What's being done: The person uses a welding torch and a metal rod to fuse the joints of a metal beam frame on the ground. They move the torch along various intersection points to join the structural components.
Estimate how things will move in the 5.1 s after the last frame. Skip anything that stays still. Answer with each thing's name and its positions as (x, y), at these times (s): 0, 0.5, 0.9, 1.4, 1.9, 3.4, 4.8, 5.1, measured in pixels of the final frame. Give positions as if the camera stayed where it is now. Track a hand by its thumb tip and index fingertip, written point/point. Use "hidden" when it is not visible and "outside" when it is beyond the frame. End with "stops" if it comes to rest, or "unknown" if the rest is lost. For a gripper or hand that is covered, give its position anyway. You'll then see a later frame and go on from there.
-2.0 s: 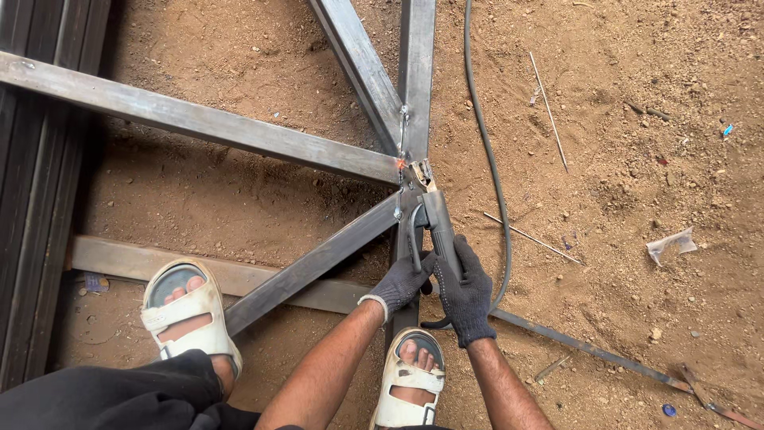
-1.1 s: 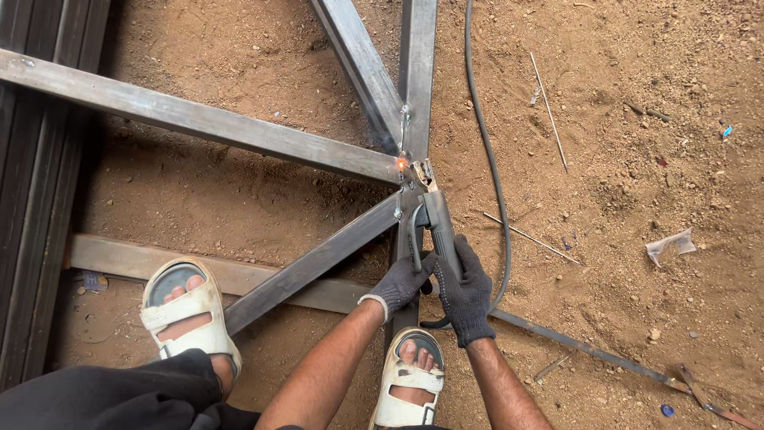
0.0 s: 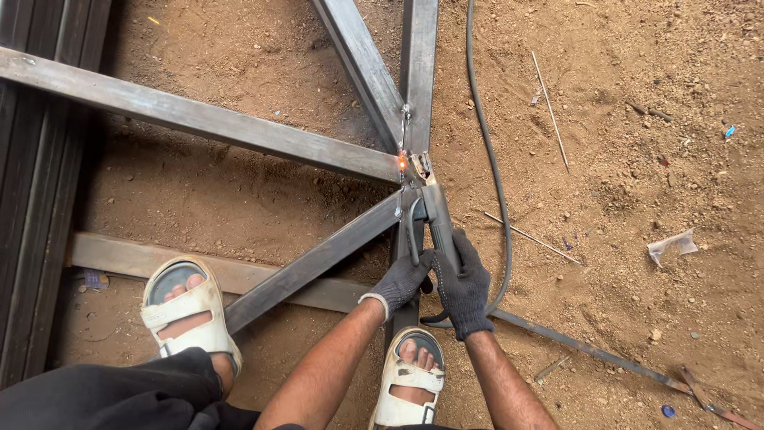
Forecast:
welding electrode holder with cable: (438, 216) (445, 201) (440, 195) (442, 194) (441, 193) (444, 188) (443, 181) (442, 180)
left hand: (433, 251)/(426, 274) (440, 256)/(433, 262) (441, 261)/(435, 264) (438, 261)/(434, 267) (444, 261)/(437, 268) (448, 266)/(441, 272) stops
right hand: (439, 256)/(457, 234) (444, 244)/(465, 222) (440, 236)/(461, 213) (441, 234)/(463, 211) (440, 234)/(460, 212) (447, 229)/(466, 206) (446, 221)/(463, 198) (444, 218)/(463, 196)

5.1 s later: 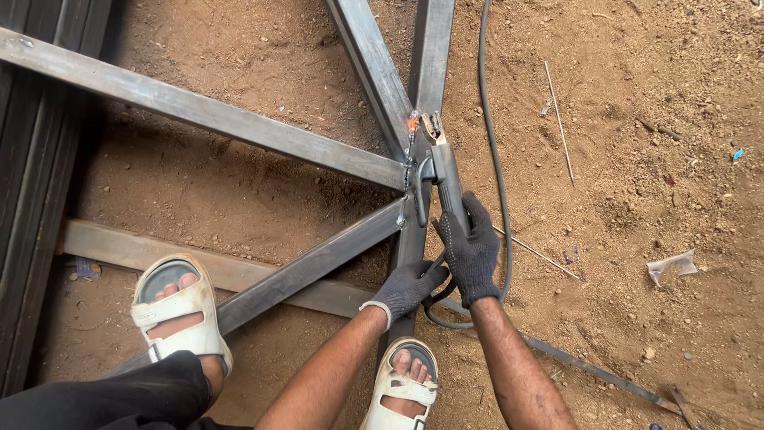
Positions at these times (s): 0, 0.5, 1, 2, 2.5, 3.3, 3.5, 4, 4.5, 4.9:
short dark metal rod: (438, 229) (441, 229) (442, 230) (444, 230) (443, 227) (443, 219) (441, 218) stops
left hand: (448, 269)/(439, 276) (452, 270)/(444, 276) (451, 270)/(441, 273) (451, 271)/(443, 279) (451, 267)/(444, 275) (452, 263)/(443, 264) stops

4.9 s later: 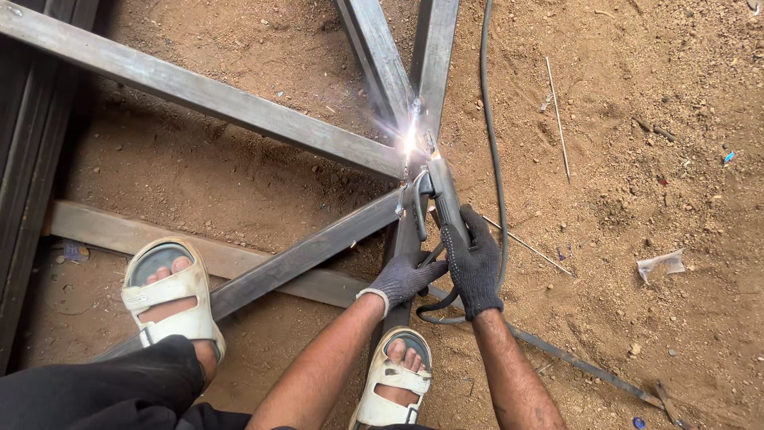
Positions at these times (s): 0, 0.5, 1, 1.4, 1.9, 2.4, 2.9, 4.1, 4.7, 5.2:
left hand: (450, 264)/(439, 268) (448, 267)/(435, 267) (446, 266)/(436, 268) (449, 265)/(438, 271) (448, 263)/(437, 270) (450, 259)/(438, 262) (448, 260)/(437, 268) (452, 258)/(440, 249) (450, 259)/(439, 266) (447, 260)/(440, 264)

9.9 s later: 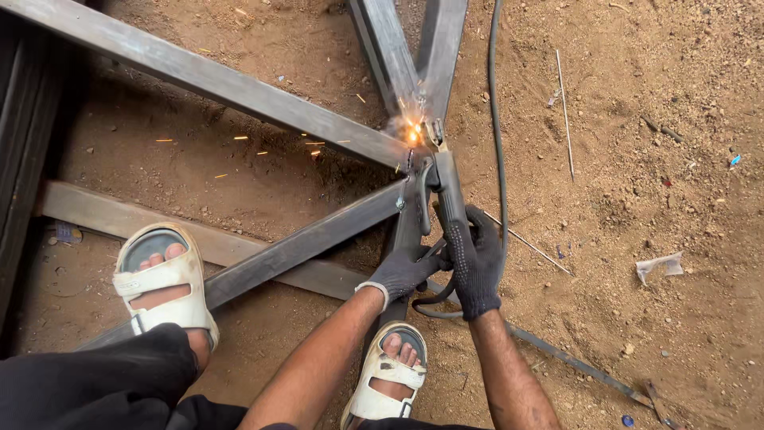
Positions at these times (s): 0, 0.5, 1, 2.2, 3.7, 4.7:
welding electrode holder with cable: (449, 185) (444, 187) (449, 182) (449, 180) (456, 174) (516, 260)
short dark metal rod: (439, 216) (438, 216) (439, 216) (438, 220) (445, 228) (358, 139)
left hand: (444, 257)/(440, 259) (449, 257)/(440, 261) (450, 251)/(441, 255) (452, 258)/(436, 253) (449, 272)/(438, 276) (365, 170)/(357, 158)
right hand: (456, 221)/(466, 208) (451, 223)/(464, 210) (454, 221)/(467, 207) (455, 217)/(465, 206) (458, 205)/(474, 196) (515, 286)/(514, 272)

